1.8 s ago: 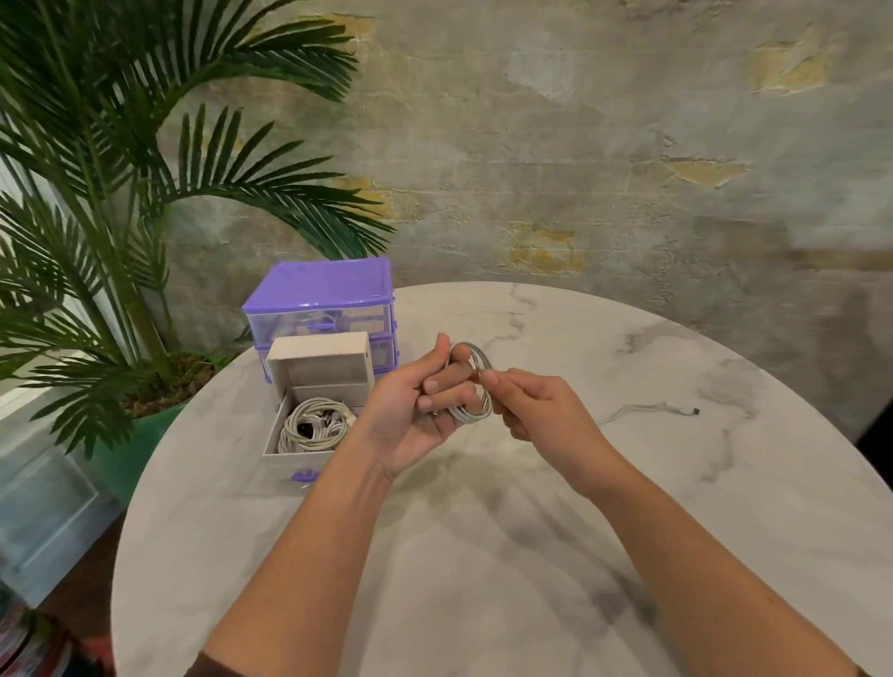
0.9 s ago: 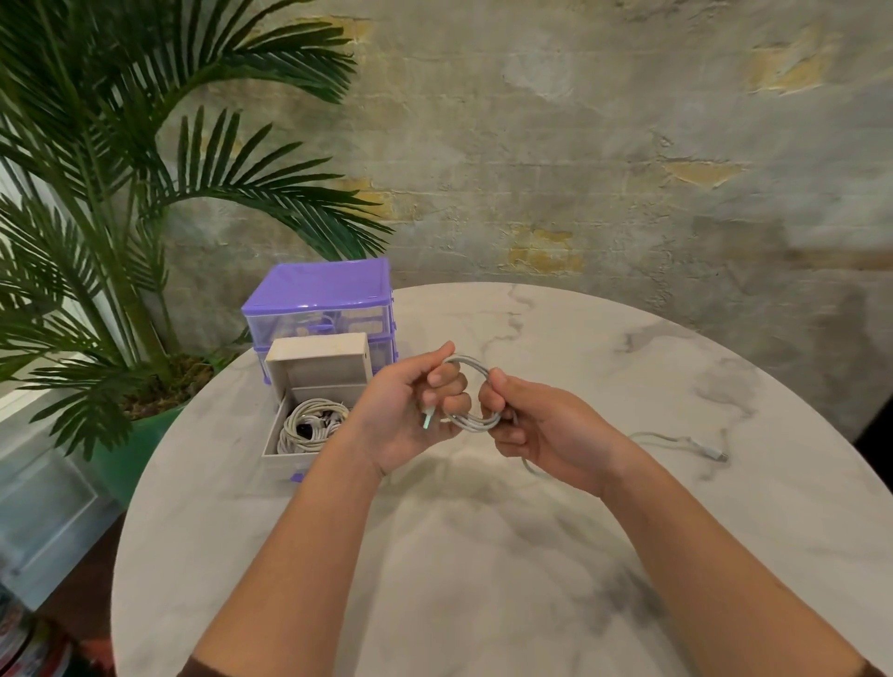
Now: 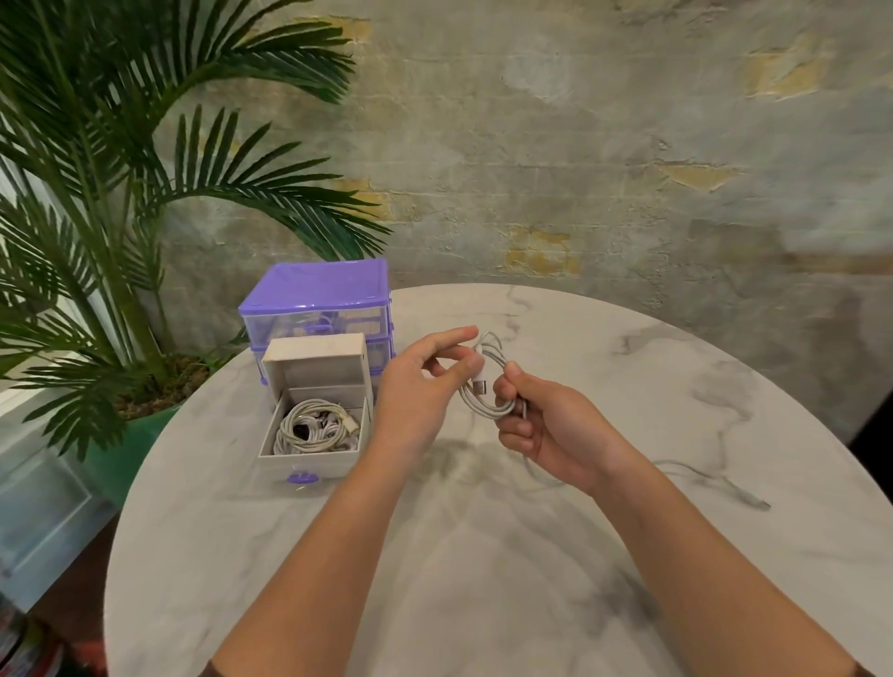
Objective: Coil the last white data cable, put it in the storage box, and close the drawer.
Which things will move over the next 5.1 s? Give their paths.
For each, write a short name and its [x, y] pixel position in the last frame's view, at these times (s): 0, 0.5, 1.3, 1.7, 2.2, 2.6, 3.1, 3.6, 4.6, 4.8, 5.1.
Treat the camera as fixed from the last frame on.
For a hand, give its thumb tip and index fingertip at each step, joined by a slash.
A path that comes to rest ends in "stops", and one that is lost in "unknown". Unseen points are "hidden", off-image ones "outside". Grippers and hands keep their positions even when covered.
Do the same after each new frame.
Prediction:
white data cable: [488, 381] [497, 380] [493, 377] [436, 340] [463, 347] [473, 361] [483, 372] [503, 388] [439, 341] [431, 330] [419, 317]
left hand: [483, 355]/[476, 323] [479, 366]/[493, 371] [471, 367]/[485, 355] [412, 339]/[418, 322] [438, 350]/[447, 335] [448, 360]/[459, 350] [460, 365]/[471, 353] [480, 376]/[497, 363] [416, 340]/[414, 325] [407, 331]/[409, 315] [394, 320]/[396, 301]
right hand: [505, 366]/[511, 394] [515, 357]/[518, 387] [514, 354]/[499, 388] [526, 405]/[510, 402] [576, 367]/[560, 357] [609, 349]/[593, 339] [614, 348]/[593, 339] [572, 372]/[556, 362] [503, 448]/[498, 427] [537, 438]/[526, 427] [577, 428]/[556, 421]

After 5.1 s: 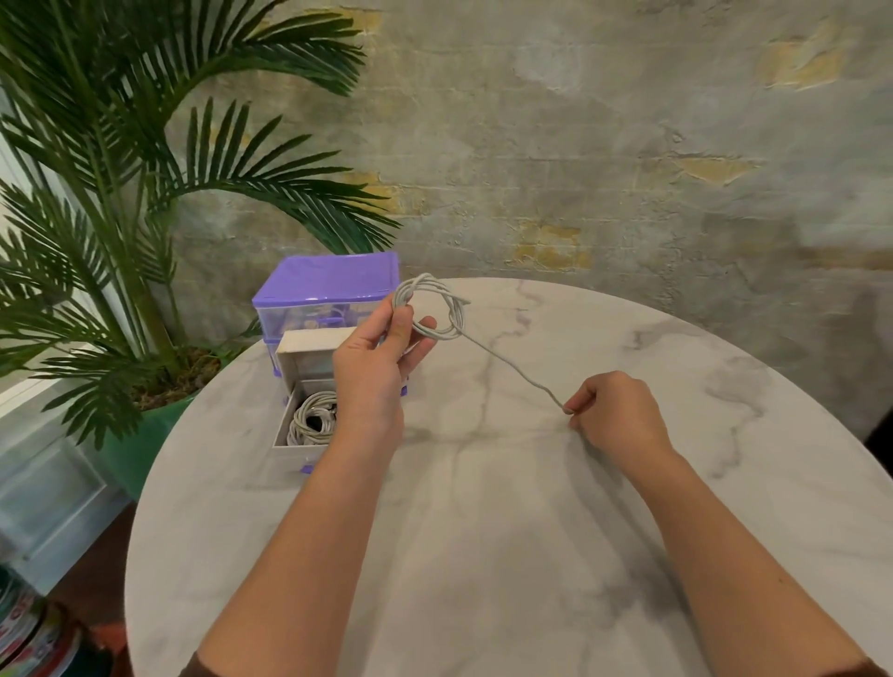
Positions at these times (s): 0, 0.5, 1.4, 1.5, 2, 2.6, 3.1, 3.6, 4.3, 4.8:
white data cable: [431, 310] [476, 342] [507, 367] [505, 368] [509, 369] [493, 367] [489, 362] [498, 380] [485, 386] [489, 395]
left hand: [406, 312]/[409, 293] [454, 339]/[453, 320] [488, 360]/[490, 341] [486, 360]/[488, 340] [491, 365]/[499, 349] [467, 338]/[470, 371] [469, 335]/[479, 360] [473, 378]/[484, 348] [471, 347]/[479, 375] [484, 366]/[492, 373]
right hand: [588, 423]/[568, 415] [528, 365]/[520, 338] [537, 351]/[510, 379] [536, 354]/[502, 383] [536, 350]/[518, 386] [505, 368]/[506, 386] [514, 370]/[497, 376] [526, 372]/[516, 383] [512, 372]/[507, 378] [518, 370]/[504, 368]

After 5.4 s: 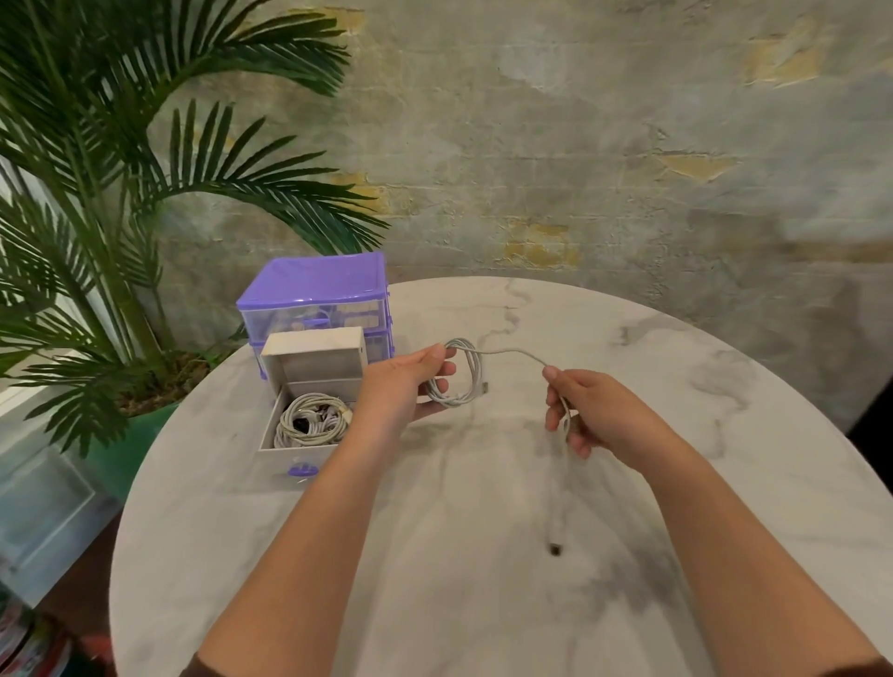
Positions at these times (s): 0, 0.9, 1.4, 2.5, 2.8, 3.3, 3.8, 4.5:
white data cable: [458, 371] [491, 379] [508, 389] [489, 369] [450, 341] [439, 329] [468, 356] [475, 379]
left hand: [443, 348]/[457, 350] [472, 353]/[491, 358] [490, 364]/[507, 370] [466, 348]/[478, 344] [428, 329]/[438, 326] [415, 321]/[426, 319] [455, 356]/[469, 350] [452, 354]/[477, 372]
right hand: [546, 370]/[550, 403] [571, 341]/[555, 342] [570, 352]/[556, 349] [490, 418]/[484, 376] [508, 433]/[505, 394] [537, 426]/[533, 416] [490, 385]/[492, 396] [517, 379]/[508, 389]

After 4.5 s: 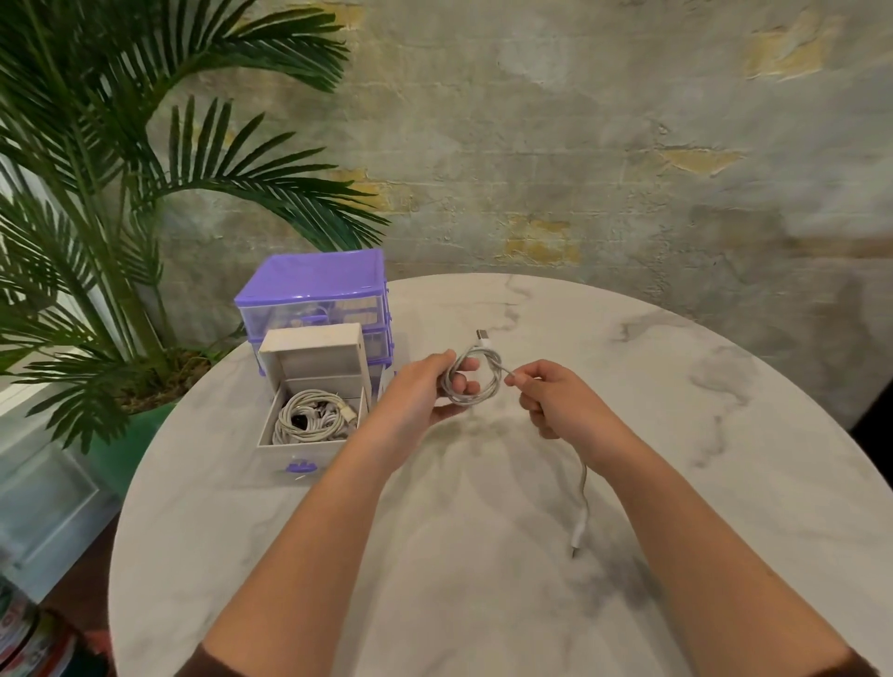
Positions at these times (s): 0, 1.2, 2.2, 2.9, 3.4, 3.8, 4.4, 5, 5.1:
white data cable: [473, 375] [466, 383] [504, 390] [483, 375] [464, 360] [481, 363] [476, 371] stops
left hand: [451, 350]/[475, 368] [454, 350]/[462, 364] [485, 361]/[496, 378] [460, 343]/[472, 359] [438, 329]/[451, 338] [472, 335]/[475, 356] [460, 337]/[463, 359] [467, 345]/[474, 355] [467, 351]/[474, 361]
right hand: [515, 375]/[507, 385] [544, 361]/[518, 378] [526, 359]/[498, 364] [475, 416]/[470, 372] [497, 445]/[476, 413] [500, 380]/[518, 402] [505, 370]/[524, 395] [516, 355]/[520, 384] [524, 351]/[522, 376]

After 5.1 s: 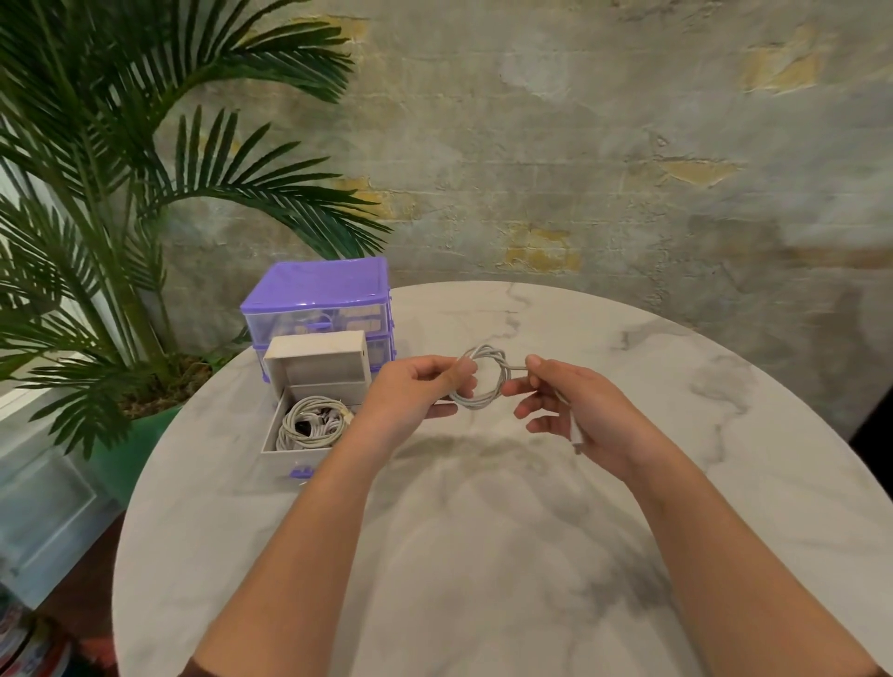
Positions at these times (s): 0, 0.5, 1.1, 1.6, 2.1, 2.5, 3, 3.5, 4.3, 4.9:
white data cable: [480, 377] [473, 358] [494, 368] [498, 367] [493, 364] [492, 358] [497, 359] [503, 378] [489, 394] [453, 395]
left hand: [470, 359]/[477, 369] [448, 344]/[459, 345] [470, 352]/[482, 353] [475, 355]/[485, 359] [469, 353]/[477, 357] [475, 351]/[481, 356] [481, 360]/[490, 363] [486, 356]/[498, 376] [477, 353]/[479, 389] [452, 355]/[427, 381]
right hand: [526, 359]/[524, 384] [519, 377]/[502, 383] [516, 381]/[500, 383] [516, 375]/[493, 377] [530, 374]/[492, 369] [518, 359]/[489, 385] [493, 367]/[476, 382] [494, 388]/[481, 405] [491, 395]/[494, 397] [463, 396]/[464, 373]

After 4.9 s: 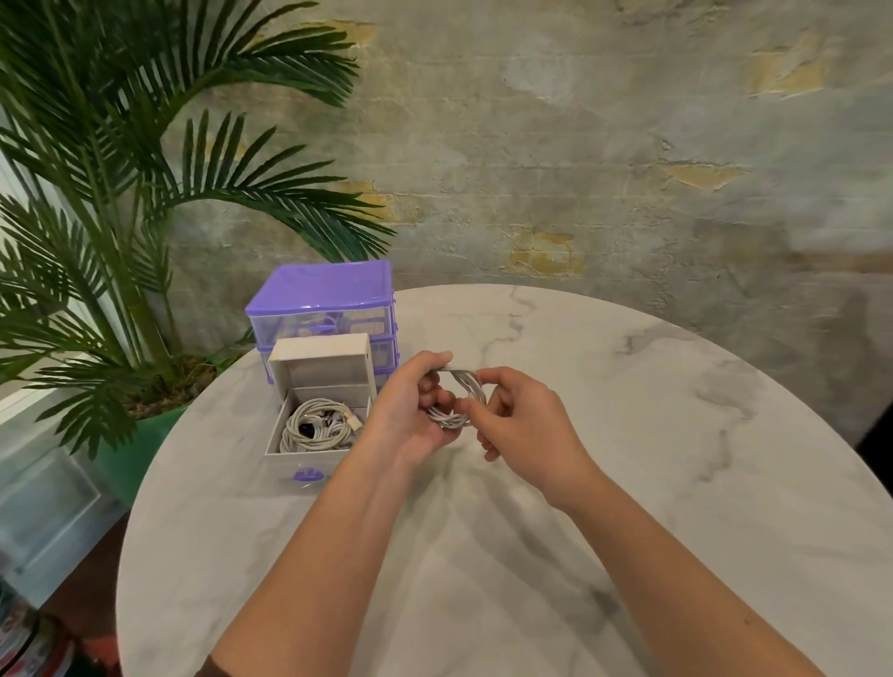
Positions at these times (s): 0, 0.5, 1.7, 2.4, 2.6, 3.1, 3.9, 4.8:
white data cable: [456, 398] [465, 390] [413, 392] [328, 410] [328, 409] [329, 409] [327, 412] [316, 418]
left hand: [455, 358]/[430, 384] [455, 350]/[455, 379] [404, 353]/[422, 374] [284, 372]/[307, 387] [287, 404]/[301, 388] [305, 394]/[303, 376] [303, 417]/[292, 388] [284, 412]/[292, 388]
right hand: [466, 399]/[467, 376] [481, 375]/[504, 376] [418, 404]/[436, 367] [352, 404]/[360, 392] [344, 394]/[354, 386] [359, 396]/[343, 384] [356, 406]/[357, 410] [332, 393]/[316, 381]

